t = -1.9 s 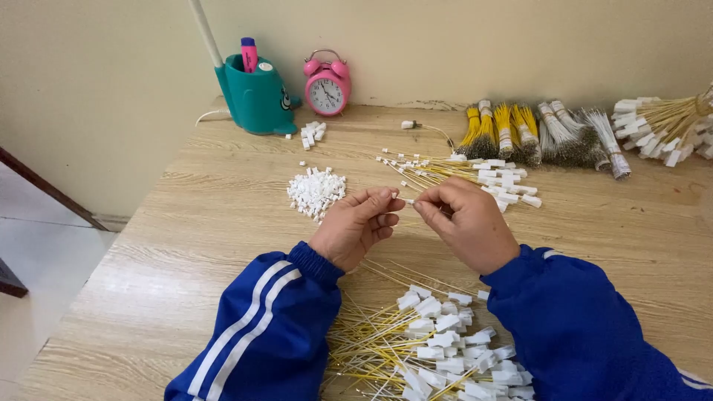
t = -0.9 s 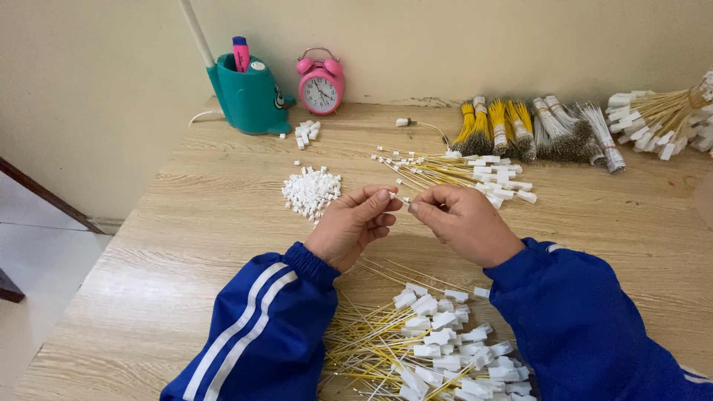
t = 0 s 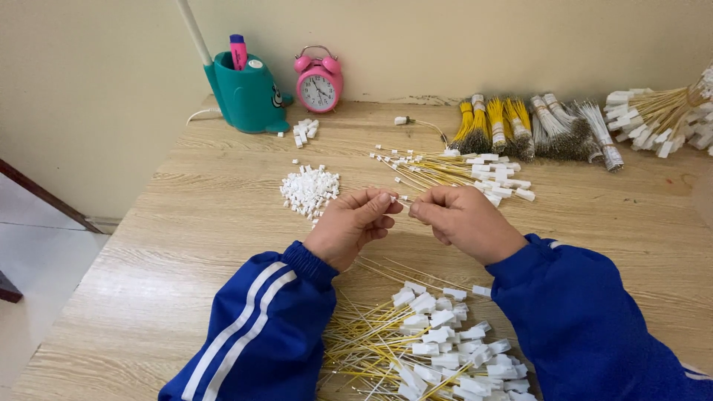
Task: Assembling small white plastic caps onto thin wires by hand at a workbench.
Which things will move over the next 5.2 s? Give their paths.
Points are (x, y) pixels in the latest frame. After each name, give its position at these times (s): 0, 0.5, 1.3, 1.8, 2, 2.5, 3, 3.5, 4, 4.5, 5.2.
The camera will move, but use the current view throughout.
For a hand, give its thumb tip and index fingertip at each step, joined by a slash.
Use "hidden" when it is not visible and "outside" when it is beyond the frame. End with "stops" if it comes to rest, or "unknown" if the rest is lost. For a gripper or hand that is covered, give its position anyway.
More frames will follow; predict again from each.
left hand: (389, 195)/(395, 196) (387, 193)/(393, 195) (388, 193)/(395, 197) (387, 193)/(396, 196) (387, 194)/(396, 197) (389, 194)/(395, 196) (386, 191)/(393, 195) (387, 191)/(391, 193) (379, 188)/(378, 184) (380, 189)/(379, 180) (381, 189)/(381, 179)
right hand: (413, 208)/(419, 221) (412, 209)/(416, 219) (414, 206)/(416, 213) (413, 208)/(417, 219) (411, 206)/(418, 218) (411, 206)/(418, 218) (406, 201)/(413, 214) (406, 192)/(404, 200) (402, 198)/(396, 200) (406, 197)/(403, 197) (409, 192)/(402, 195)

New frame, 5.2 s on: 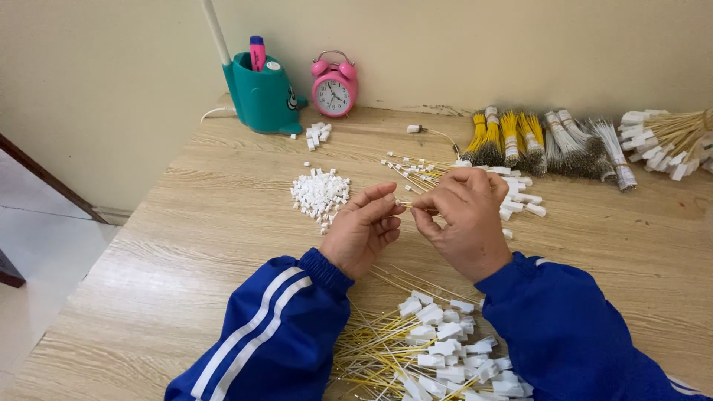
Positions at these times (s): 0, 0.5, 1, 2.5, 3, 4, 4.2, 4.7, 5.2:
small white plastic cap: (397, 200) (398, 203) (400, 207) (413, 210) (413, 210) (413, 210) (413, 210) hidden hidden
yellow and white wire pair with white connector: (442, 287) (442, 287) (442, 287) (442, 290) (443, 213) (412, 216) (412, 215) (418, 213) (422, 227)
left hand: (392, 198)/(393, 187) (393, 199)/(394, 189) (397, 200)/(397, 192) (400, 224)/(405, 209) (381, 195)/(385, 191) (372, 189)/(368, 184) (370, 187)/(364, 181) (388, 202)/(381, 187) (327, 169)/(330, 162)
right hand: (421, 202)/(415, 205) (425, 202)/(418, 204) (424, 201)/(420, 210) (471, 306)/(473, 286) (487, 245)/(485, 246) (441, 237)/(434, 241) (449, 235)/(442, 240) (394, 208)/(395, 216) (401, 217)/(403, 220)

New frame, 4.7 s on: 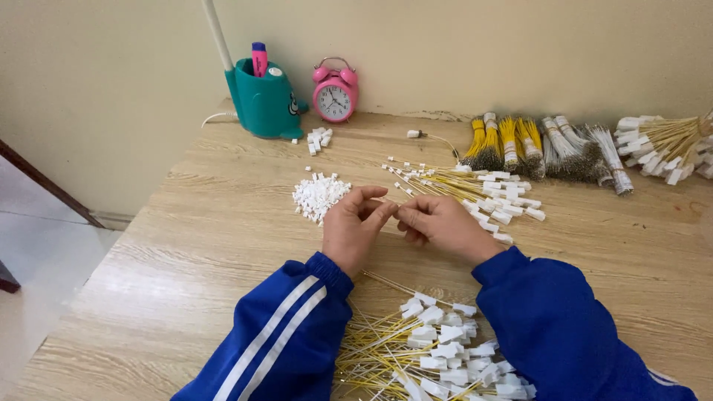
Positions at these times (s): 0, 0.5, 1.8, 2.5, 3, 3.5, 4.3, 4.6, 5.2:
yellow and white wire pair with white connector: (421, 216) (424, 229) (452, 219) stops
left hand: (391, 205)/(384, 191) (330, 173)/(333, 165) (387, 206)/(387, 192) stops
right hand: (397, 211)/(397, 219) (404, 220)/(405, 223) (410, 217)/(407, 214) (415, 214)/(413, 214) (414, 212)/(414, 215) (412, 213)/(413, 218) (404, 216)/(404, 217) (406, 206)/(410, 208) (413, 201)/(416, 207)

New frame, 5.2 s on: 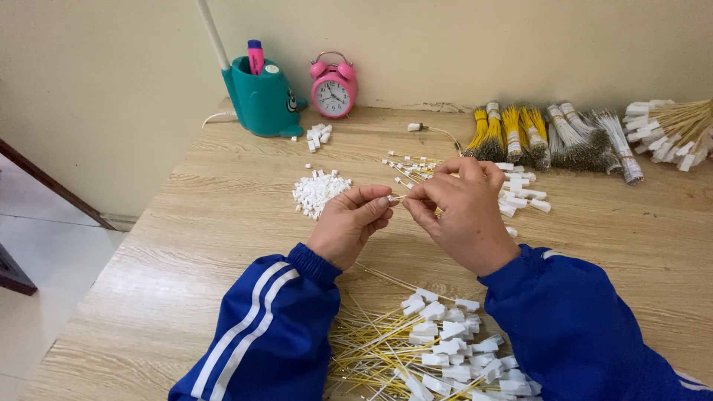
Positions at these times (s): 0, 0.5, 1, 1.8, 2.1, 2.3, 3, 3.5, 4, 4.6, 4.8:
yellow and white wire pair with white connector: (418, 287) (418, 287) (418, 287) (418, 287) (418, 287) (418, 287) (418, 287) (412, 263) (439, 212) (405, 211) (394, 216)
left hand: (388, 201)/(389, 191) (391, 201)/(391, 191) (393, 202)/(393, 191) (393, 203)/(393, 193) (394, 202)/(396, 193) (395, 200)/(395, 188) (375, 202)/(377, 185) (380, 204)/(382, 191) (372, 186)/(391, 184) (415, 234)/(415, 223) (419, 231)/(418, 225)
right hand: (411, 196)/(413, 203) (411, 194)/(416, 204) (415, 195)/(417, 207) (412, 198)/(414, 210) (411, 196)/(412, 205) (409, 198)/(410, 201) (464, 289)/(457, 275) (473, 288)/(475, 279) (500, 242)/(500, 239) (454, 242)/(453, 242) (446, 249)/(443, 243)

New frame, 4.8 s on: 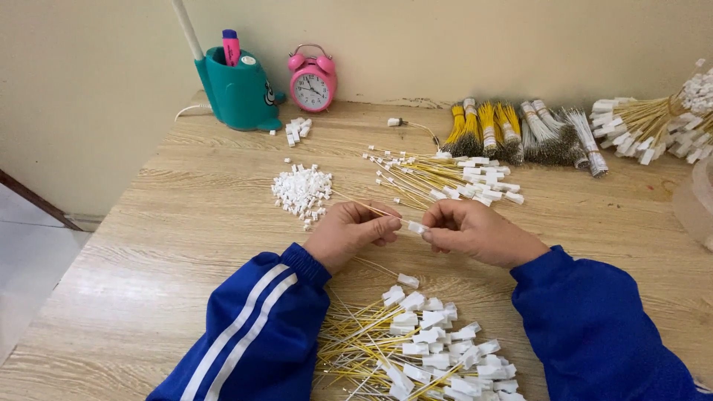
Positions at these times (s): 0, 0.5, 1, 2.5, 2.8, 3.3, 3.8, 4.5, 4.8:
yellow and white wire pair with white connector: (375, 209) (383, 210) (387, 217) (407, 223) (406, 224) (406, 225) (404, 226) (402, 204) (401, 202)
left hand: (399, 224)/(399, 218) (379, 207)/(376, 207) (370, 201)/(365, 202) (322, 179)/(323, 171) (325, 198)/(327, 191) (324, 206)/(335, 199) (345, 207)/(341, 204) (363, 207)/(363, 188) (366, 207)/(368, 192)
right hand: (426, 241)/(423, 236) (438, 235)/(435, 231) (430, 228)/(433, 217) (381, 211)/(384, 216) (382, 216)/(383, 219) (382, 216)/(382, 218) (376, 227)/(376, 222) (388, 208)/(386, 212) (388, 205)/(386, 210)

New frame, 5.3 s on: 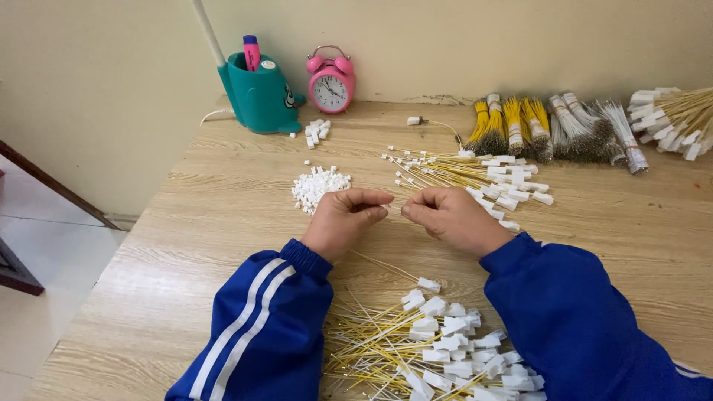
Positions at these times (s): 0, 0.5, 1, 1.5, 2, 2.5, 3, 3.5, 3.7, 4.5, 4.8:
left hand: (389, 212)/(391, 194) (392, 216)/(393, 198) (393, 217)/(397, 200) (390, 210)/(390, 187) (389, 212)/(384, 189) (389, 211)/(382, 185) (390, 210)/(381, 185) (381, 203)/(372, 177) (384, 204)/(374, 178) (389, 206)/(381, 182) (389, 211)/(380, 184)

